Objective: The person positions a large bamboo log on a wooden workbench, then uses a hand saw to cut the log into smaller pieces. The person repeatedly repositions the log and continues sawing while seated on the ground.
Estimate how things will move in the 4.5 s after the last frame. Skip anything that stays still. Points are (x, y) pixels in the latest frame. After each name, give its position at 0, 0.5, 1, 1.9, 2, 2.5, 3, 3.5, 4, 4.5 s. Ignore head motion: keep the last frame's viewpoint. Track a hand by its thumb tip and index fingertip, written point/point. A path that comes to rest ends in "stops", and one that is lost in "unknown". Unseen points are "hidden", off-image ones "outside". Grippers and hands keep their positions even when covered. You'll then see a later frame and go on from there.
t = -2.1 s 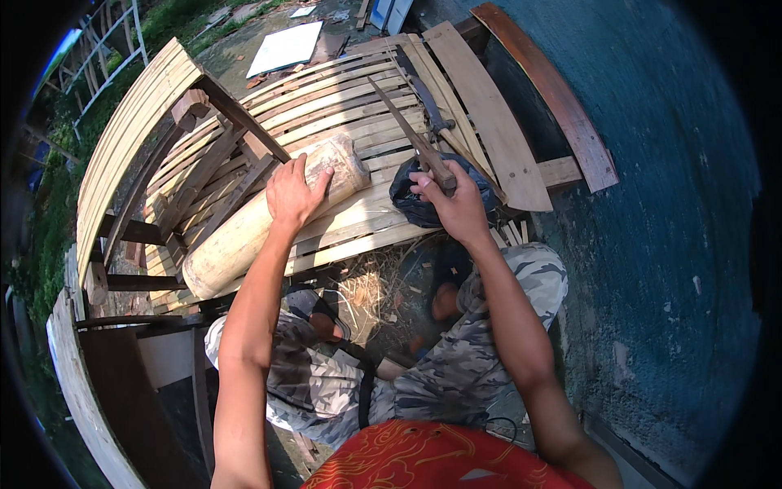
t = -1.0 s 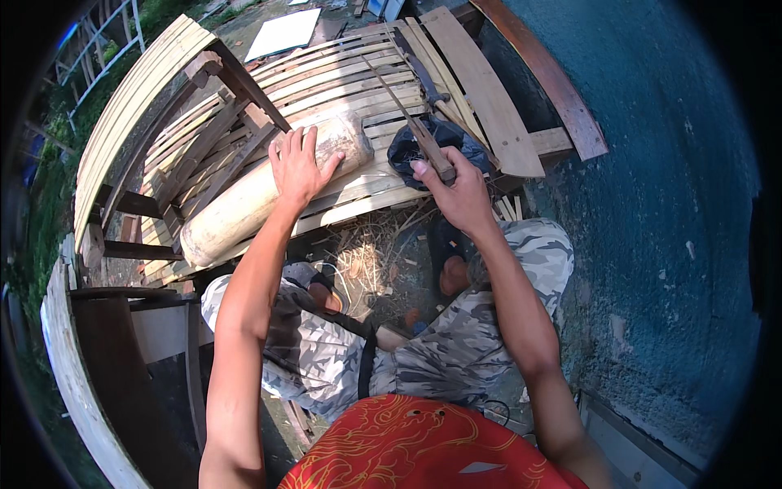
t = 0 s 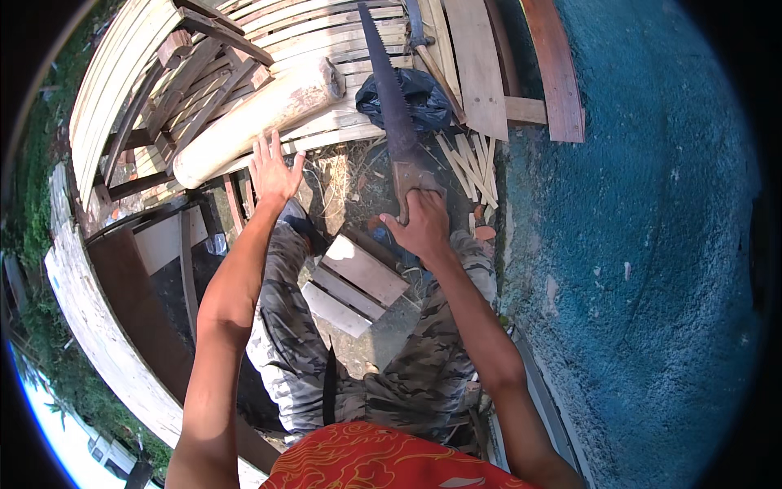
hand saw with wooden handle: (396, 116) (407, 225) (385, 237) (444, 252) (457, 260) (480, 284) (478, 253) (426, 235) (421, 201) (399, 207)
small slatted wooden stool: (353, 284) (346, 301) (348, 286) (392, 303) (404, 306) (431, 315) (434, 319) (433, 318) (436, 318) (425, 302)
left hand: (302, 152)/(273, 130) (346, 307)/(322, 301) (337, 313)/(327, 321) (382, 315)/(370, 321) (389, 316)/(373, 320) (410, 322)/(384, 324) (430, 303)/(418, 280) (441, 312)/(427, 300) (431, 314)/(417, 310) (427, 306)/(411, 303)
right hand: (389, 215)/(406, 202) (411, 306)/(420, 299) (401, 293)/(408, 282) (445, 296)/(455, 289) (456, 306)/(466, 298) (468, 329)/(479, 322) (483, 310)/(493, 302) (449, 296)/(454, 278) (450, 238)/(463, 229) (447, 242)/(440, 223)

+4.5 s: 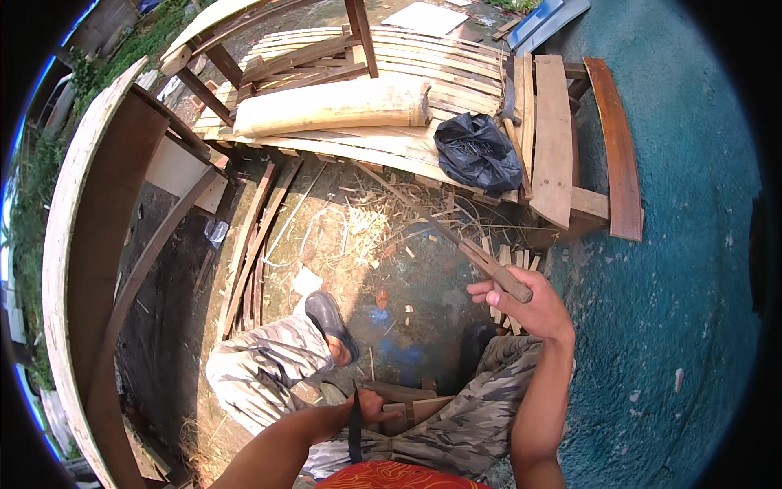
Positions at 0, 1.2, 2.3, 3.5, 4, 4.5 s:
thick bamboo log: (332, 105) (336, 105) (351, 340) (363, 307) (355, 308) (354, 308)
hand saw with wooden handle: (442, 231) (445, 75) (428, 261) (445, 249) (440, 254) (358, 256)
left hand: (396, 417)/(377, 407) (252, 110)/(250, 121) (277, 330)/(277, 347) (299, 313)/(290, 328) (316, 323)/(283, 326) (268, 295)/(253, 295)
right hand: (485, 295)/(480, 277) (424, 95)/(443, 98) (421, 331)/(431, 318) (433, 294)/(441, 283) (427, 294)/(438, 284) (385, 315)/(384, 308)

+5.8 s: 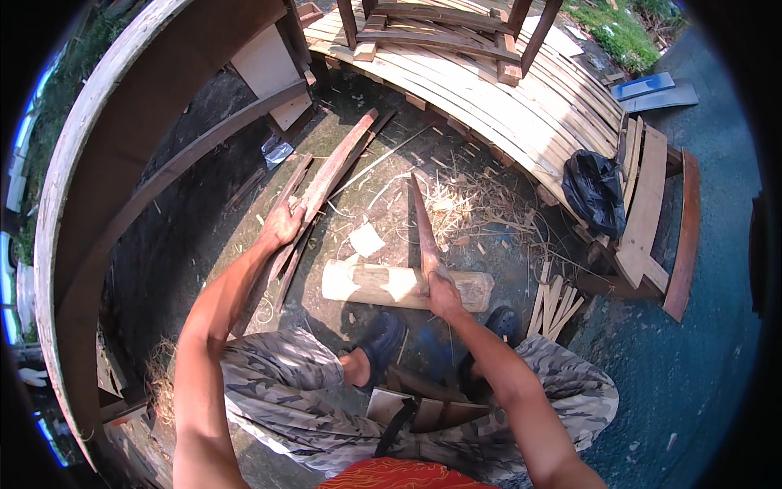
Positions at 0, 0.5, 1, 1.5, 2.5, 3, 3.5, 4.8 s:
thick bamboo log: (406, 287) (406, 287) (406, 287) (406, 287) (411, 282) (456, 286) (463, 300) (463, 300)
hand saw with wooden handle: (425, 232) (547, 308) (571, 326) (570, 335) (557, 331) (557, 326) (560, 335) (558, 334)
long reddish-brown wooden batten: (293, 220) (469, 285) (501, 303) (508, 294) (521, 290) (521, 290) (509, 286) (482, 280)
left hand: (304, 207)/(287, 211) (466, 264)/(455, 264) (495, 286)/(483, 285) (503, 279)/(487, 270) (430, 308)/(453, 263) (463, 316)/(495, 280) (509, 279)/(482, 272) (483, 277)/(467, 263)
right hand: (418, 291)/(432, 282) (530, 351)/(541, 343) (549, 372)/(559, 367) (544, 385)/(557, 376) (531, 379)/(542, 373) (532, 372)/(543, 366) (536, 382)/(547, 379) (537, 382)/(550, 379)

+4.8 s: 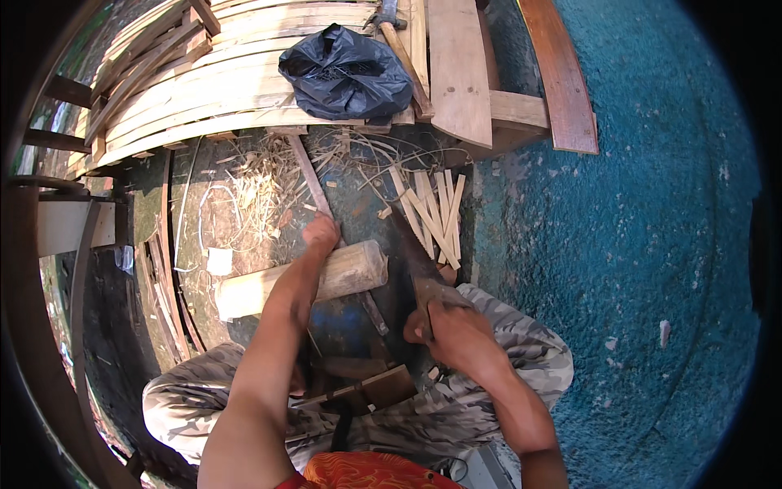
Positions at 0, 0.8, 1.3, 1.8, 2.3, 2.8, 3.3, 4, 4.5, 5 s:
thick bamboo log: (313, 279) (289, 279) (290, 271) (292, 277) (295, 284) (297, 274) (300, 268) stops
hand saw with wooden handle: (415, 259) (411, 264) (408, 266) (417, 314) (394, 294) (409, 297) (409, 290) (381, 322) (385, 317) (389, 314)
left hand: (342, 222)/(320, 219) (318, 289)/(320, 237) (312, 283)/(313, 230) (335, 281)/(322, 238) (353, 286)/(335, 251) (357, 250)/(337, 230) (360, 240)/(342, 221) (359, 236)/(342, 222) (356, 231)/(332, 224) (357, 235)/(331, 227)
right hand: (420, 330)/(437, 317) (424, 315)/(437, 296) (417, 314)/(433, 291) (413, 349)/(423, 342) (391, 341)/(410, 327) (412, 346)/(425, 339) (429, 345)/(436, 342) (397, 366)/(416, 357) (390, 366)/(410, 337) (400, 368)/(411, 344)

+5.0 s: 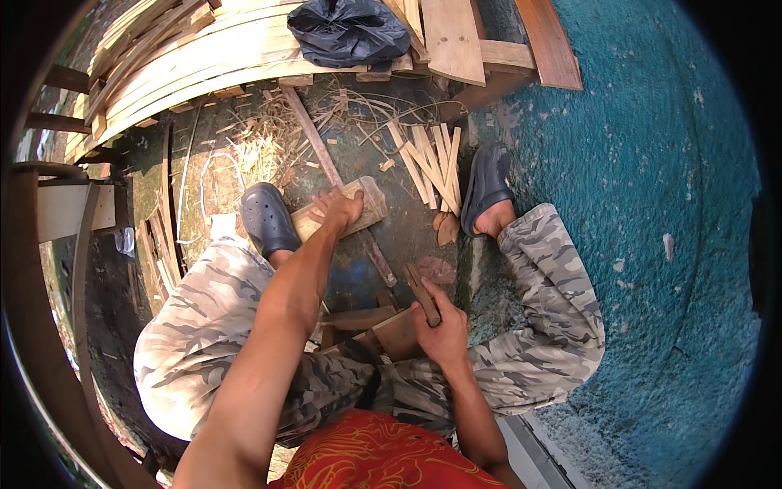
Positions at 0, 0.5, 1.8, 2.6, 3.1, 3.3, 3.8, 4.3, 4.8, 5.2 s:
hand saw with wooden handle: (401, 251) (389, 258) (370, 208) (370, 220) (366, 208) (362, 191) (365, 198) (365, 194) (365, 196) (358, 183)
right hand: (416, 306)/(425, 280) (406, 308)/(413, 280) (385, 262)/(389, 227) (385, 287)/(390, 251) (384, 271)/(388, 240) (379, 255)/(384, 224) (383, 258)/(387, 226) (384, 249)/(388, 222) (383, 252)/(386, 222) (377, 239)/(380, 210)

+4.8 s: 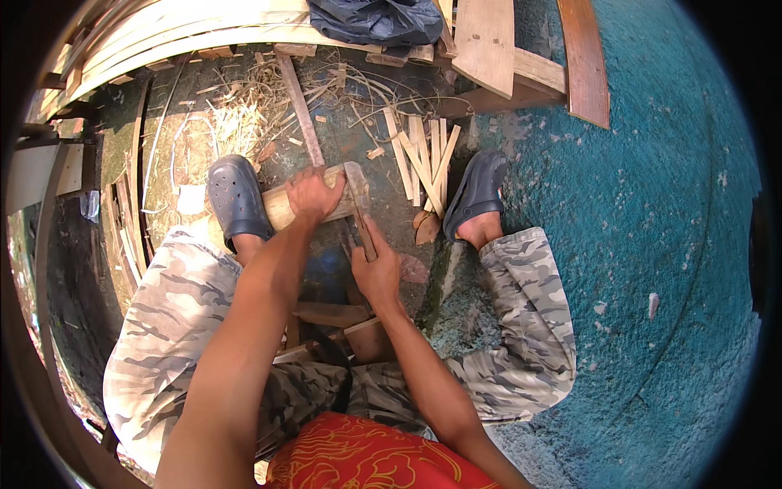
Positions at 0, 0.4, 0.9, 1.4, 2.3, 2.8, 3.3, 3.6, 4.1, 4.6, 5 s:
hand saw with wooden handle: (351, 189) (346, 173) (349, 176) (346, 172) (341, 163) (344, 172) (347, 170) (351, 203) (350, 190) (352, 193) (362, 229)
right hand: (363, 253)/(370, 221) (357, 238)/(365, 207) (364, 241)/(373, 207) (360, 234)/(368, 202) (351, 228)/(359, 193) (353, 236)/(360, 201) (353, 235)/(363, 202) (356, 269)/(362, 232) (356, 254)/(366, 218) (364, 248)/(370, 216) (379, 296)/(384, 260)

